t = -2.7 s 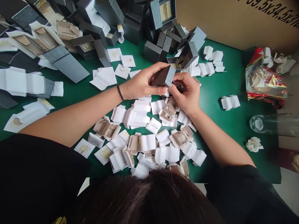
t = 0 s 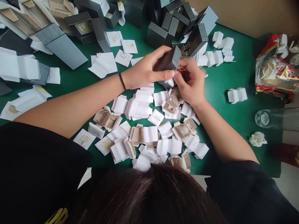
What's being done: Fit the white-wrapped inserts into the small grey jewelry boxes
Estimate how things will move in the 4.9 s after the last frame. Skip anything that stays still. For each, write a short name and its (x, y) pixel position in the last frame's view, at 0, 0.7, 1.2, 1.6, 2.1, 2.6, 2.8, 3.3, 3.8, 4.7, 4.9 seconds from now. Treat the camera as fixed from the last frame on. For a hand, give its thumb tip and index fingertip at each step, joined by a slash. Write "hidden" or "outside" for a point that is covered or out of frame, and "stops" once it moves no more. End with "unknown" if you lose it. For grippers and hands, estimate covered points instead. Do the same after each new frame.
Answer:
white-wrapped insert: (171, 82) (170, 82) (170, 82) (170, 82) (171, 79) (172, 77) (172, 76) (175, 75) (177, 72) (174, 75) (171, 76)
left hand: (176, 73)/(176, 60) (176, 74)/(176, 61) (175, 74)/(176, 60) (176, 74)/(176, 61) (176, 72)/(175, 58) (176, 77)/(174, 58) (176, 84)/(175, 56) (178, 79)/(177, 50) (178, 74)/(178, 55) (177, 72)/(176, 58) (178, 65)/(174, 62)
right hand: (177, 73)/(172, 67) (175, 73)/(173, 67) (176, 72)/(173, 68) (176, 73)/(172, 67) (177, 75)/(172, 70) (168, 78)/(169, 75) (168, 79)/(170, 76) (168, 80)/(173, 66) (174, 77)/(176, 63) (170, 77)/(169, 72) (170, 79)/(166, 75)

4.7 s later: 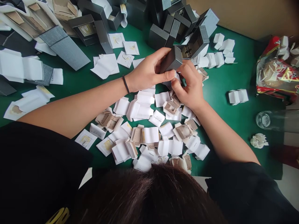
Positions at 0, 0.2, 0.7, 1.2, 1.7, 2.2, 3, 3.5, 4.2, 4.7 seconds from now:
left hand: (179, 73)/(177, 60) (180, 67)/(175, 63) (179, 69)/(176, 63) (179, 69)/(174, 65) (179, 69)/(174, 65) (179, 73)/(174, 65) (179, 74)/(174, 66) stops
right hand: (172, 79)/(170, 73) (171, 80)/(167, 76) (172, 81)/(168, 65) (172, 80)/(165, 75) (171, 80)/(169, 75) (171, 81)/(166, 78) (171, 81)/(167, 78) (170, 81)/(170, 77) (171, 81)/(170, 77) (171, 82)/(172, 79)

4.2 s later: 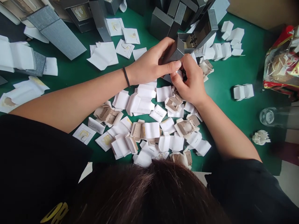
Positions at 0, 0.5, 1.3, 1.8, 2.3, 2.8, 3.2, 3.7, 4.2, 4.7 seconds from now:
left hand: (182, 63)/(177, 58) (182, 65)/(179, 57) (182, 65)/(179, 57) (182, 65)/(180, 57) (182, 65)/(181, 56) (182, 66)/(181, 57) (179, 65)/(179, 54) (179, 65)/(178, 54) (182, 67)/(180, 51) (180, 66)/(178, 51)

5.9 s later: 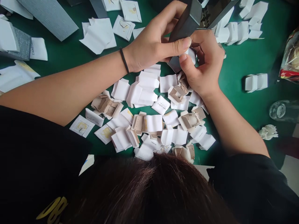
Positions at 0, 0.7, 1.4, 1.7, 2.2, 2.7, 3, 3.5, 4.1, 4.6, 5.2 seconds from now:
left hand: (187, 47)/(191, 24) (186, 50)/(188, 28) (191, 54)/(190, 24) (191, 54)/(190, 30) (192, 54)/(192, 33) (192, 43)/(192, 24) (195, 43)/(191, 34) (194, 41)/(190, 33) (194, 49)/(190, 31) (186, 53)/(187, 23) (183, 57)/(188, 21)
right hand: (182, 59)/(181, 45) (183, 56)/(181, 41) (185, 54)/(184, 50) (181, 56)/(181, 54) (180, 59)/(179, 57) (182, 54)/(183, 57) (185, 56)/(183, 58) (183, 56)/(181, 56) (179, 55)/(179, 60) (186, 50)/(186, 50) (175, 57)/(186, 54)

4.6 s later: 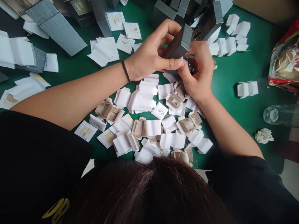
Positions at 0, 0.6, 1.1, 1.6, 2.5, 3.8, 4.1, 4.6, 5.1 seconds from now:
small grey hinged jewelry box: (179, 45) (180, 47) (180, 50) (178, 40) (183, 49) (182, 47) (183, 41) outside (226, 44)
white-wrapped insert: (184, 63) (184, 66) hidden hidden (179, 68) (175, 67) (178, 62) (272, 0) (238, 50)
left hand: (180, 66)/(181, 41) (178, 69)/(181, 40) (181, 67)/(182, 43) (182, 54)/(179, 36) (188, 58)/(187, 39) (183, 52)/(172, 47) (187, 51)/(171, 38) outside (224, 61)/(236, 31)
right hand: (181, 64)/(180, 63) (171, 69)/(181, 66) (172, 69)/(174, 69) (175, 67)/(171, 56) (187, 55)/(178, 56) (178, 65)/(174, 62) (183, 60)/(175, 59) outside/(253, 3) (234, 60)/(234, 56)

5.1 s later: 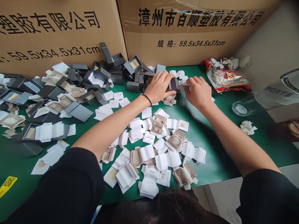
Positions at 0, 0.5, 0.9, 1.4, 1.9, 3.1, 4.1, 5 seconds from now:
small grey hinged jewelry box: (174, 85) (172, 100) (164, 107) (135, 100) (125, 90) (133, 90) (134, 93) (134, 91)
white-wrapped insert: (184, 84) (181, 96) (174, 103) (150, 103) (142, 99) (146, 100) (146, 99) (148, 97)
left hand: (177, 93)/(174, 79) (170, 107)/(170, 95) (161, 115)/(161, 103) (136, 89)/(140, 94) (124, 83)/(128, 89) (135, 90)/(139, 91) (133, 93)/(141, 94) (134, 91)/(142, 93)
right hand: (185, 89)/(185, 87) (178, 102)/(179, 91) (171, 108)/(169, 97) (150, 108)/(147, 98) (143, 101)/(143, 89) (151, 102)/(142, 88) (148, 92)/(149, 79) (154, 83)/(153, 81)

